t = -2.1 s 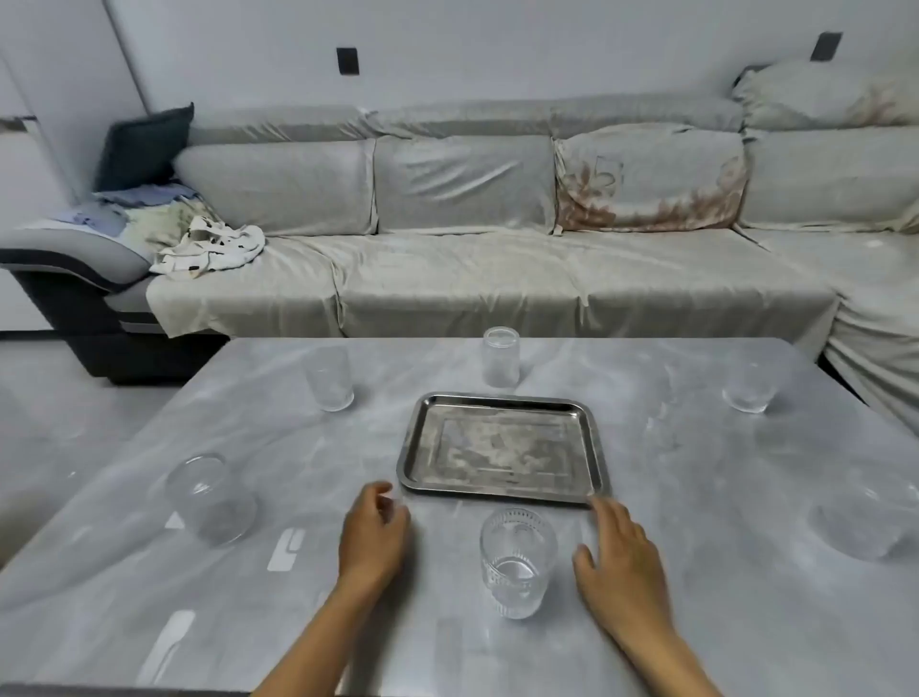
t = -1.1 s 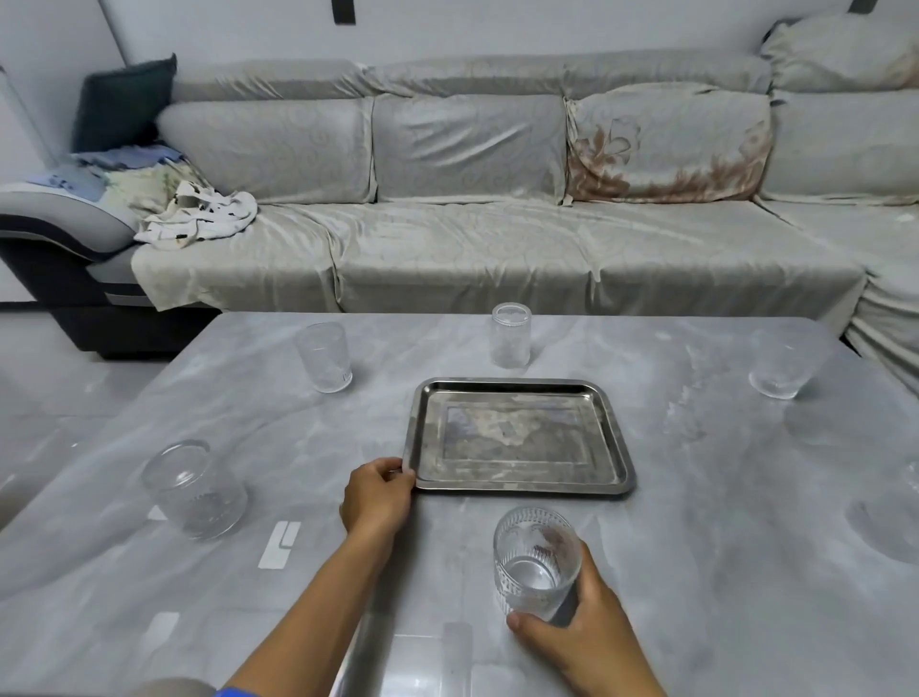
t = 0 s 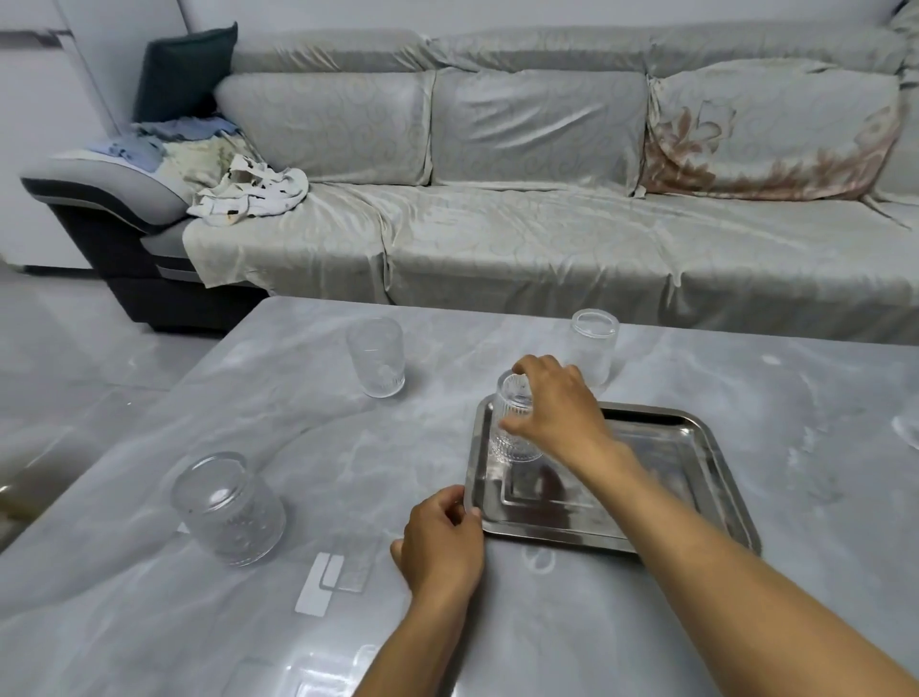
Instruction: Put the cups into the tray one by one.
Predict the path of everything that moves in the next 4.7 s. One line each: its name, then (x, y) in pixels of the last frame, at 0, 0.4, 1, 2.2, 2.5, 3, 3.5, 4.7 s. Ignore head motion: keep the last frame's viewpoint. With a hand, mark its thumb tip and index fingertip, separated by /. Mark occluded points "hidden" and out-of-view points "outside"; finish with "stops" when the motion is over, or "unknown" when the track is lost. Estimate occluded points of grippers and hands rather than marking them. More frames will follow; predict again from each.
clear ribbed glass cup: (228, 507) (339, 493) (548, 467) (587, 412) stops
clear ribbed glass cup: (376, 358) (376, 358) (376, 358) (380, 357) (387, 363) (656, 458) (676, 415) (653, 423)
left hand: (476, 506)/(487, 507) (291, 490)/(249, 428) (568, 501)/(543, 404) (381, 381)/(364, 346) (392, 365)/(379, 368) (632, 495)/(635, 482) (491, 483)/(495, 475) (790, 560)/(762, 467)
right hand: (504, 422)/(517, 373) (505, 526)/(507, 479) (525, 523)/(565, 424) (576, 527)/(598, 453) (592, 537)/(590, 497) (696, 401)/(603, 443) (649, 413)/(693, 384) outside

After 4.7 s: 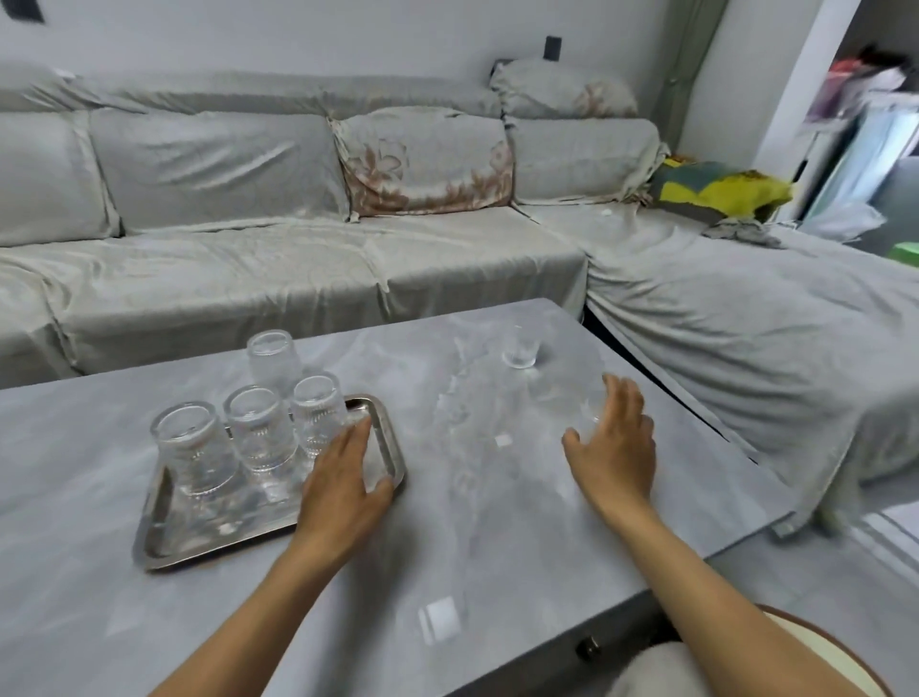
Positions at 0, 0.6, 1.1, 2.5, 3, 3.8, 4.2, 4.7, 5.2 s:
clear ribbed glass cup: (599, 407) (522, 405) (255, 452) (194, 494) stops
clear ribbed glass cup: (274, 361) (274, 361) (274, 361) (274, 361) (267, 344) (254, 474) (259, 471) stops
left hand: (385, 473)/(363, 416) (192, 516)/(187, 479) (195, 518)/(202, 473) (139, 515)/(147, 496) (147, 512)/(151, 489) (162, 504)/(170, 467) (167, 500)/(169, 463) (358, 423)/(357, 383) (387, 420)/(390, 390)
right hand: (571, 435)/(606, 382) (483, 429)/(528, 410) (216, 500)/(256, 433) (237, 387)/(231, 364) (240, 345)/(261, 315) (223, 480)/(234, 430) (227, 485)/(239, 426) (462, 378)/(468, 351) (518, 342)/(522, 344)

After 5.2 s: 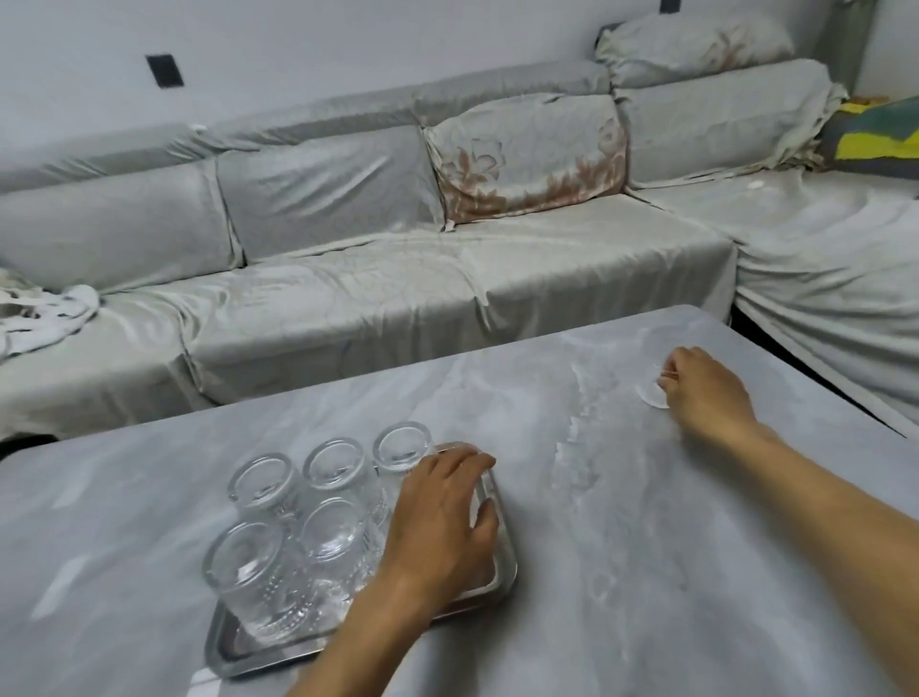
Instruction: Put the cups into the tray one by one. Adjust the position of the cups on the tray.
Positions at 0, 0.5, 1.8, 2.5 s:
clear ribbed glass cup: (668, 374) (426, 492) (411, 537) (411, 537)
left hand: (490, 500)/(492, 455) (447, 550)/(375, 469) (224, 631)/(211, 523) (253, 520)/(263, 448)
right hand: (665, 376)/(672, 377) (473, 492)/(469, 499) (451, 575)/(431, 458) (359, 491)/(353, 420)

